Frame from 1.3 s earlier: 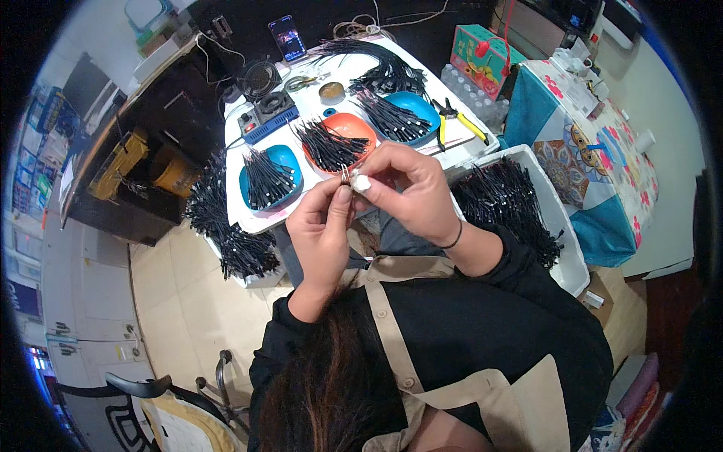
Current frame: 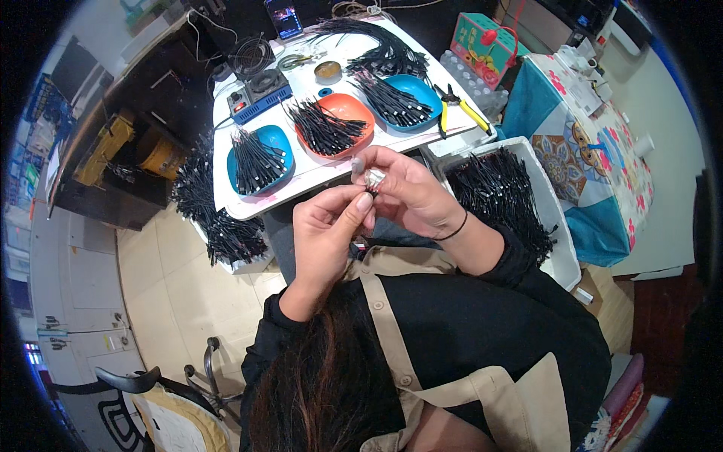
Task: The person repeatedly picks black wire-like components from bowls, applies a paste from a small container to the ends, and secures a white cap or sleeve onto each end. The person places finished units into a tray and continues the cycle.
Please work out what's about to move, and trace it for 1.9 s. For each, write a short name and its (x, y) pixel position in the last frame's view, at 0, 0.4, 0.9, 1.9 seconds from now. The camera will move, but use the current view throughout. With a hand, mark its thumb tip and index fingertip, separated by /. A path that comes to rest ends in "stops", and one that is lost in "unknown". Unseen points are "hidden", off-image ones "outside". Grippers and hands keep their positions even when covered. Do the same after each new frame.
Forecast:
black cable bundle with exposed wire ends: (368, 194) (363, 195) (363, 208) (363, 212)
left hand: (366, 198)/(376, 194) (361, 193)/(368, 193) (358, 211)/(364, 215) (358, 222)/(358, 213)
right hand: (379, 176)/(360, 169) (368, 180)/(381, 180) (405, 186)/(393, 166) (392, 212)/(385, 196)

